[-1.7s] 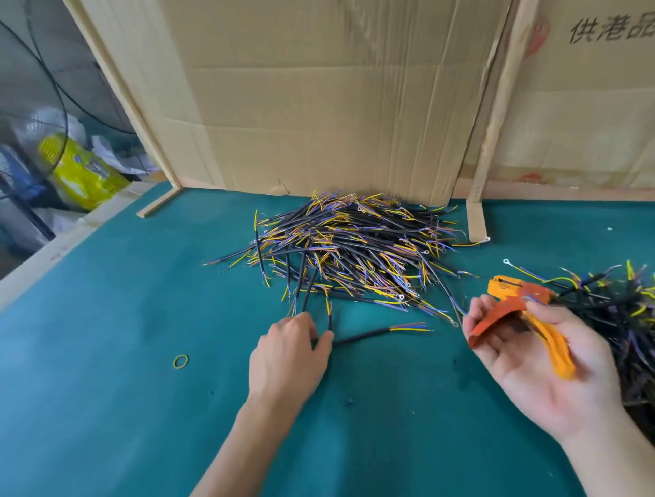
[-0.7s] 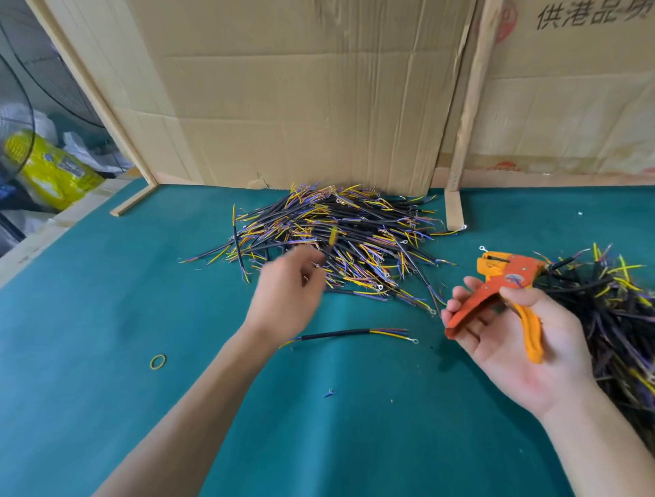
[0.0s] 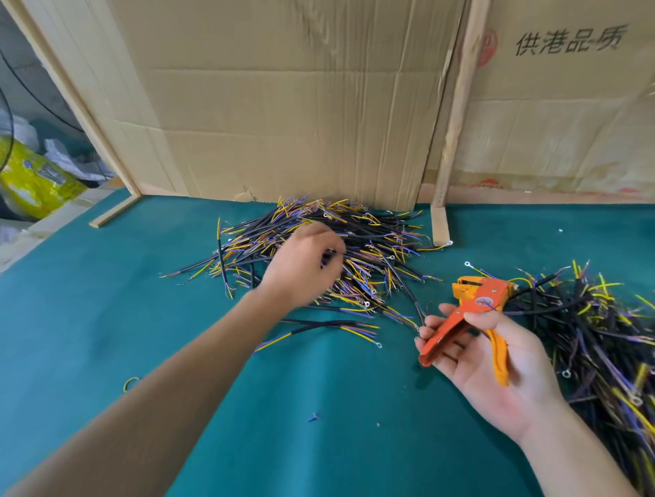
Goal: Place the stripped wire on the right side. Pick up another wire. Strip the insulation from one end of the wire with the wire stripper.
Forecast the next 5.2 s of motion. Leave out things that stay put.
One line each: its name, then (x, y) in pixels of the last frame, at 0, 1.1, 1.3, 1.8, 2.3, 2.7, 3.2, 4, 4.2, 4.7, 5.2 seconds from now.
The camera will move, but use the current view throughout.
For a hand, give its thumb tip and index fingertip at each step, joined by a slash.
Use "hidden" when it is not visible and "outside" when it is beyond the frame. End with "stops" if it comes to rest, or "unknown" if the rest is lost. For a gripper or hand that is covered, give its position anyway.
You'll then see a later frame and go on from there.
orange wire stripper: (478, 310) (487, 306) (514, 297) (522, 296) (503, 295) (511, 292) (494, 292) (576, 283) (618, 276) (443, 320) (439, 319)
black sleeved wire with colored leads: (327, 256) (431, 299) (438, 312) (430, 300) (418, 303) (386, 303) (383, 318) (360, 302) (354, 303) (353, 304) (354, 308)
left hand: (333, 254)/(340, 255) (415, 315)/(415, 314) (422, 327)/(418, 322) (387, 299)/(372, 284) (366, 291)/(362, 287) (332, 290)/(320, 284) (416, 318)/(436, 309) (370, 287)/(365, 287) (364, 285)/(360, 287) (363, 281)/(369, 291) (367, 287)/(376, 286)
right hand: (463, 318)/(438, 304) (473, 317)/(443, 300) (506, 308)/(470, 289) (525, 300)/(477, 280) (502, 310)/(458, 284) (506, 307)/(468, 283) (487, 320)/(452, 282) (512, 317)/(479, 295) (593, 322)/(498, 276) (424, 351)/(400, 311) (419, 342)/(396, 311)

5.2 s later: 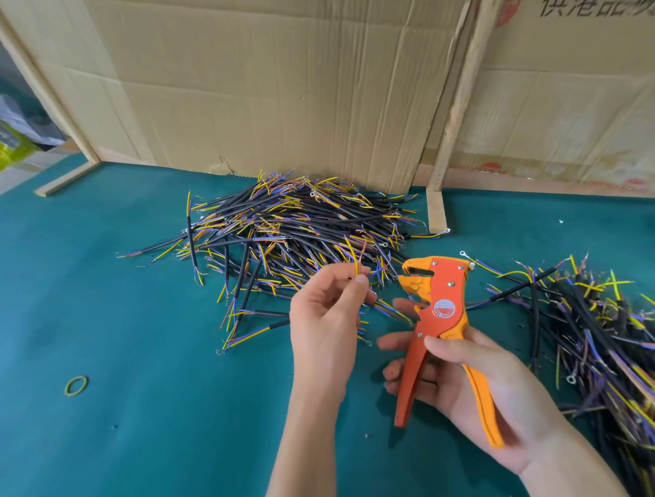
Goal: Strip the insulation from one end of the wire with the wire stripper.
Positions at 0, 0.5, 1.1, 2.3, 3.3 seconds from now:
left hand: (358, 278)/(369, 278) (355, 275)/(368, 288) (350, 277)/(362, 288) (349, 277)/(360, 289) unknown
right hand: (420, 347)/(391, 306) (422, 348)/(388, 327) (418, 341)/(384, 342) (416, 371)/(389, 346) unknown

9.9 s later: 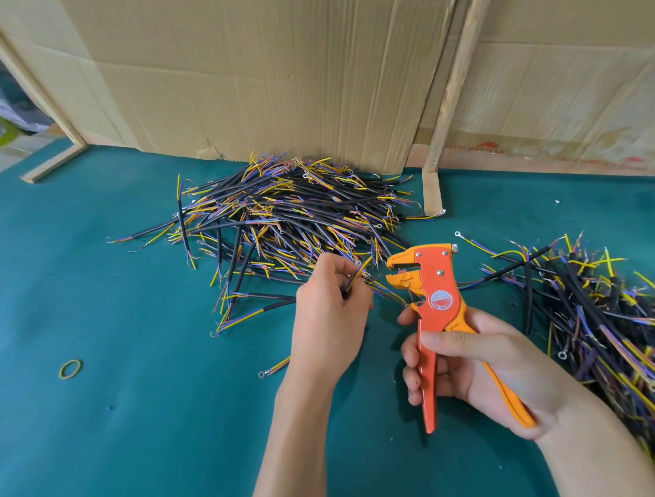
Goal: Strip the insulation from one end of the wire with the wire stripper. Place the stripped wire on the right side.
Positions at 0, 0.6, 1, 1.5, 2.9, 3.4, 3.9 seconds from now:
orange wire stripper: (440, 310) (439, 314) (441, 315) (442, 314) (457, 297) (461, 299) (471, 294)
black sleeved wire with colored leads: (334, 304) (335, 306) (334, 306) (336, 306) (405, 267) (479, 279) (549, 289)
left hand: (358, 282)/(360, 281) (365, 282)/(362, 287) (364, 288)/(364, 288) (363, 287)/(365, 287) (417, 231)/(414, 232) (378, 202)/(379, 204) (237, 212)/(242, 212)
right hand: (415, 346)/(394, 325) (421, 356)/(398, 334) (415, 357)/(398, 339) (417, 350)/(402, 337) (442, 321)/(413, 299) (428, 315)/(397, 295) (447, 305)/(421, 289)

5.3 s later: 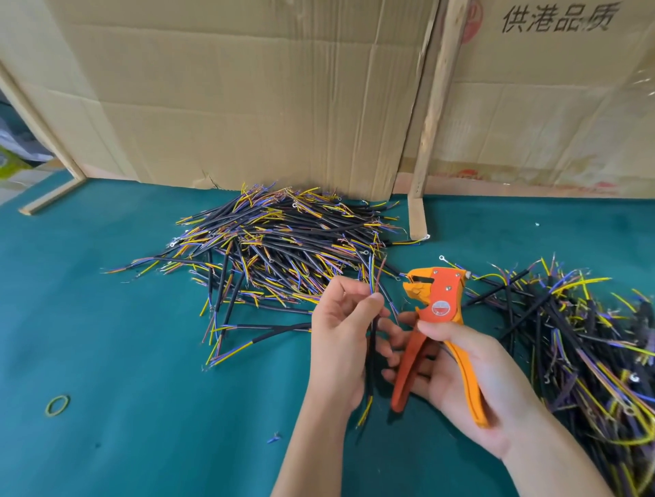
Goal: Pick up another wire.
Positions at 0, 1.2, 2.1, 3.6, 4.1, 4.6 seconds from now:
orange wire stripper: (438, 319) (436, 318) (436, 313) (482, 303) (484, 302) (488, 302)
black sleeved wire with colored leads: (372, 336) (363, 335) (321, 318) (365, 313) stops
left hand: (377, 299)/(371, 300) (364, 297)/(370, 294) (297, 283)/(303, 286) (396, 302)/(402, 309) (389, 301)/(395, 293) (405, 296)/(405, 285)
right hand: (416, 337)/(394, 322) (410, 335)/(386, 318) (428, 343)/(382, 307) (475, 311)/(435, 286) (480, 308)/(438, 289) (483, 303)/(438, 287)

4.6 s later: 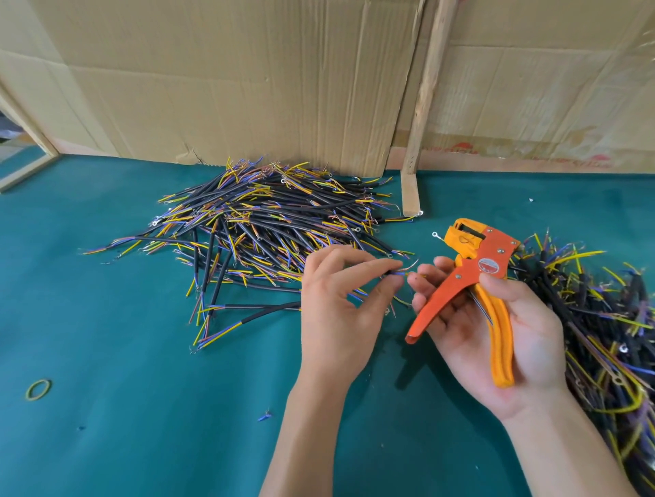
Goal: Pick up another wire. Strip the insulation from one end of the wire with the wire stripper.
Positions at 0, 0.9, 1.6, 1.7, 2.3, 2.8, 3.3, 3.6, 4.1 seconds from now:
orange wire stripper: (482, 277) (459, 280) (448, 286) (445, 286) (445, 287) (445, 287) (426, 298) (420, 309) (425, 309)
black sleeved wire with colored leads: (353, 287) (361, 280) (331, 295) (328, 295) (321, 309) (324, 302) (319, 297) (316, 294) (317, 292)
left hand: (398, 272)/(398, 260) (392, 262)/(395, 262) (369, 278)/(379, 263) (364, 281)/(375, 263) (360, 273)/(364, 267) (342, 276)/(349, 257) (347, 270)/(360, 258) (351, 274)/(367, 263) (356, 280)/(367, 268)
right hand: (478, 277)/(431, 262) (443, 292)/(404, 269) (429, 297)/(401, 280) (427, 298)/(399, 282) (426, 298)/(397, 283) (425, 298)/(397, 283) (404, 332)/(380, 308) (400, 339)/(371, 320) (392, 325)/(371, 323)

